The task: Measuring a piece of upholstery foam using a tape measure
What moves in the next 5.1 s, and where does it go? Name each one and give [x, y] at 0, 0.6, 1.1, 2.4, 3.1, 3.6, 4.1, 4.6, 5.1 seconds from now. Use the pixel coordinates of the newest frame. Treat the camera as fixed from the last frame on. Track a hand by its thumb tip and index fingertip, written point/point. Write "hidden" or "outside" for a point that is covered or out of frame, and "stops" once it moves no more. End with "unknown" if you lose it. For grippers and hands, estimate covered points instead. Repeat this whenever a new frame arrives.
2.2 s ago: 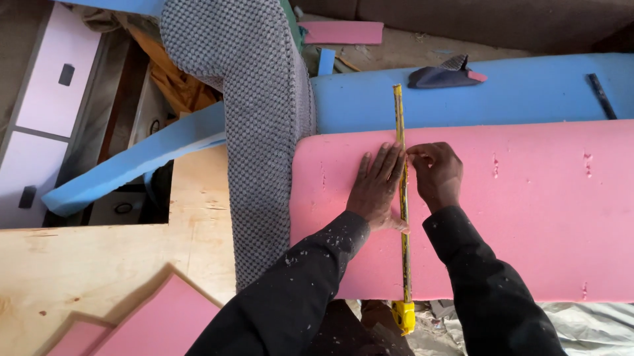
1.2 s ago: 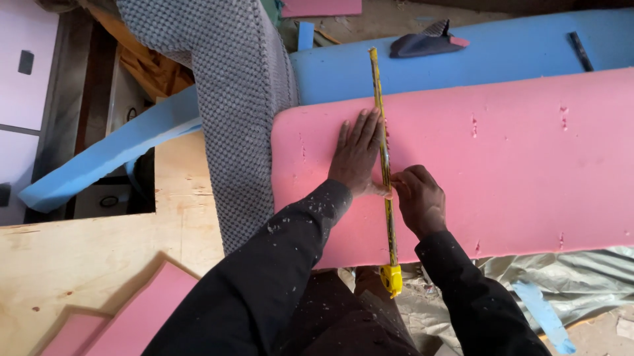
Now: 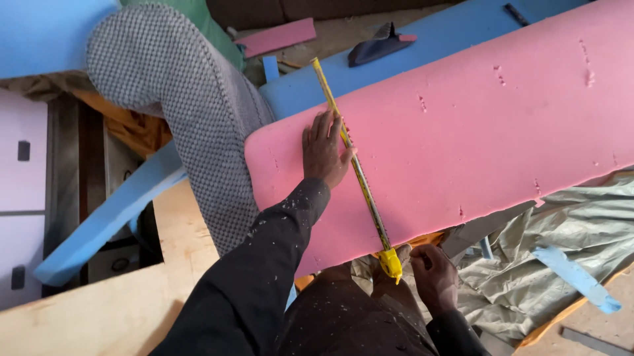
yellow tape measure: [359, 173] [356, 168] [436, 157] [430, 140] [432, 142] [430, 144] [431, 139] stops
left hand: [353, 150]/[340, 117] [354, 146]/[344, 104] [424, 103]/[426, 79] [426, 121]/[416, 73] [426, 123]/[421, 94] [435, 171]/[420, 102] stops
right hand: [415, 259]/[411, 257] [380, 265]/[396, 262] [456, 262]/[470, 259] [457, 229]/[470, 233] [451, 207]/[456, 208] [465, 172]/[456, 168] [435, 102]/[429, 96] [429, 94]/[421, 92] [423, 95]/[420, 94]

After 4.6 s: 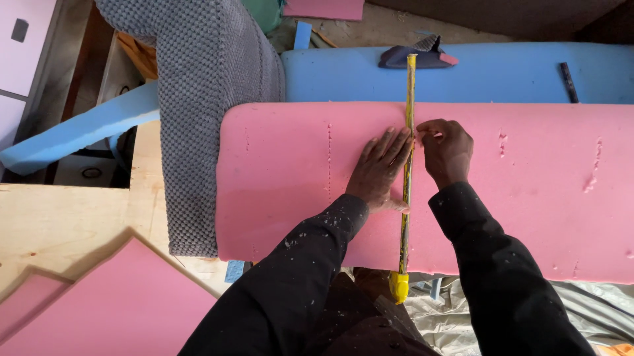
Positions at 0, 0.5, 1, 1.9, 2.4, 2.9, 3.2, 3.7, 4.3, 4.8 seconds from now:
yellow tape measure: [407, 180] [409, 180] [407, 181] [409, 187] [410, 188] [406, 191] [406, 190] [474, 193] [496, 186] [495, 187]
left hand: [403, 212]/[412, 141] [402, 210]/[413, 141] [402, 212]/[411, 141] [406, 213]/[414, 139] [415, 189]/[414, 143] [413, 185]/[395, 162] [407, 176]/[402, 169] [484, 169]/[484, 137] [496, 150]/[507, 123] [501, 158]/[511, 127]
right hand: [426, 136]/[419, 130] [419, 135]/[418, 132] [415, 189]/[414, 187] [425, 291]/[422, 289] [423, 299]/[422, 291] [415, 293]/[408, 286] [385, 288]/[404, 283] [444, 301]/[454, 299] [485, 298]/[492, 295] [478, 299]/[486, 295]

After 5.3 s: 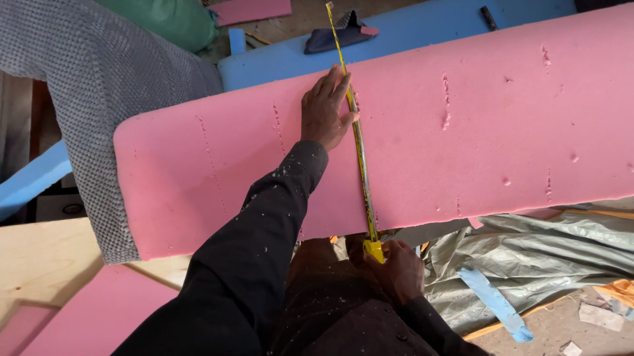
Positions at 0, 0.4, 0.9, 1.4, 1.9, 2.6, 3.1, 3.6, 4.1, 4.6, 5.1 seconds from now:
yellow tape measure: [359, 143] [358, 135] [361, 144] [359, 142] [358, 136] [358, 139] [357, 131] [357, 132] [357, 133] [356, 133] [359, 139]
left hand: [353, 115]/[350, 74] [359, 116]/[356, 71] [357, 115]/[352, 75] [361, 123]/[352, 73] [358, 130]/[353, 98] [364, 168]/[352, 97] [364, 167]/[352, 96] [365, 167]/[352, 97] [361, 171]/[352, 98] [362, 174]/[351, 101] [366, 142]/[353, 100]
right hand: [364, 256]/[381, 251] [365, 256]/[382, 250] [366, 254]/[385, 249] [368, 256]/[386, 251] [372, 250]/[382, 244] [372, 96]/[370, 95] [359, 73]/[359, 68] [359, 82]/[360, 83] [365, 138]/[366, 137] [376, 212]/[376, 211] [398, 253]/[396, 251]

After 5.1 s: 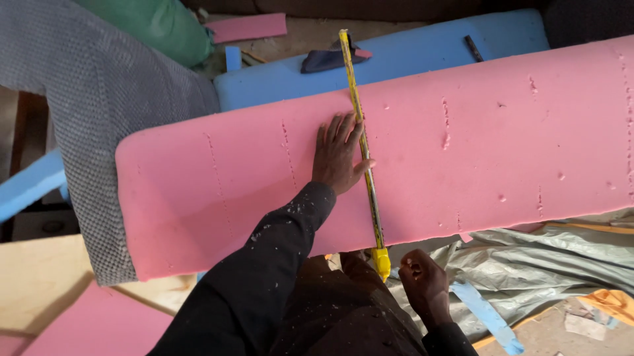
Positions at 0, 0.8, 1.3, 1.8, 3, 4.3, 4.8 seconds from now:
yellow tape measure: [366, 158] [362, 170] [441, 261] [471, 240] [459, 206] [443, 166] [444, 167]
left hand: [372, 161]/[361, 121] [359, 153]/[356, 142] [428, 128]/[426, 117] [481, 223]/[476, 218] [455, 167]/[446, 178] [450, 138]/[443, 75] [446, 147]/[450, 94]
right hand: [405, 269]/[402, 267] [372, 259]/[385, 255] [440, 273]/[449, 264] [457, 242]/[477, 242] [448, 206]/[470, 206] [439, 252]/[463, 254] [446, 250]/[462, 245]

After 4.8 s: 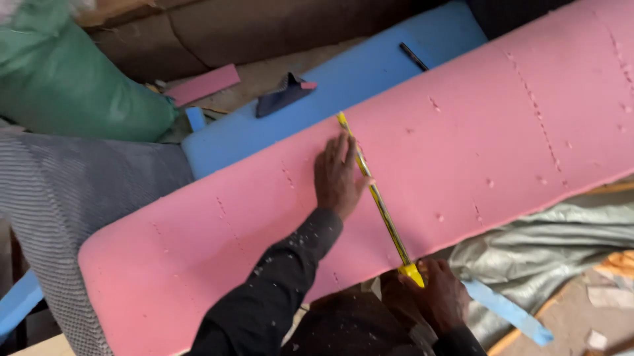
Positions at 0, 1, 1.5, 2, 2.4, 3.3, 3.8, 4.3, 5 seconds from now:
yellow tape measure: [377, 200] [378, 201] [378, 201] [378, 199] [380, 201] [382, 203] [387, 213] [386, 206] [381, 203]
left hand: [370, 184]/[353, 139] [379, 203]/[351, 138] [381, 206]/[351, 140] [377, 207]/[351, 138] [379, 207]/[352, 140] [384, 208]/[353, 141] [388, 208]/[354, 140] [386, 203]/[355, 141] [372, 188]/[358, 177]
right hand: [404, 278]/[421, 268] [362, 134]/[359, 127] [353, 123]/[354, 118] [370, 160]/[371, 156] [389, 207]/[392, 206] [411, 257]/[410, 252] [440, 261]/[438, 254] [405, 276]/[423, 267] [418, 276]/[435, 267]

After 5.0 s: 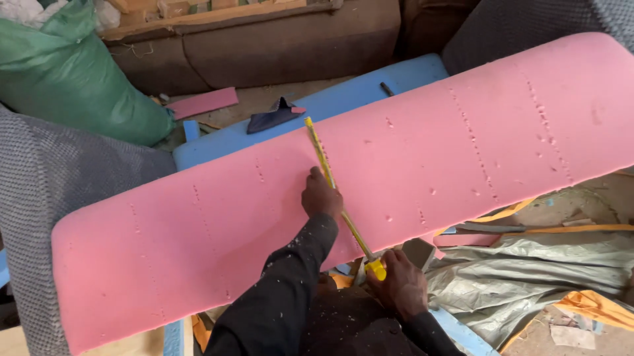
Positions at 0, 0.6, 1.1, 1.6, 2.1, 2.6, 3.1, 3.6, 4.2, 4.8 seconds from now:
yellow tape measure: [340, 203] [381, 197] [402, 161] [396, 155] [394, 158] [400, 158] [398, 154] stops
left hand: [334, 189]/[321, 178] [374, 169]/[371, 167] [387, 120]/[379, 119] [387, 121]/[382, 106] [403, 165]/[385, 111] [405, 171]/[384, 113] [403, 174]/[384, 111] stops
right hand: [367, 271]/[383, 265] [414, 291]/[427, 287] [438, 249]/[450, 252] [420, 251]/[435, 251] [417, 247]/[433, 250] [447, 213]/[438, 209] [400, 125]/[397, 118] [389, 118]/[390, 114] [402, 162]/[405, 160] [420, 193]/[424, 195]

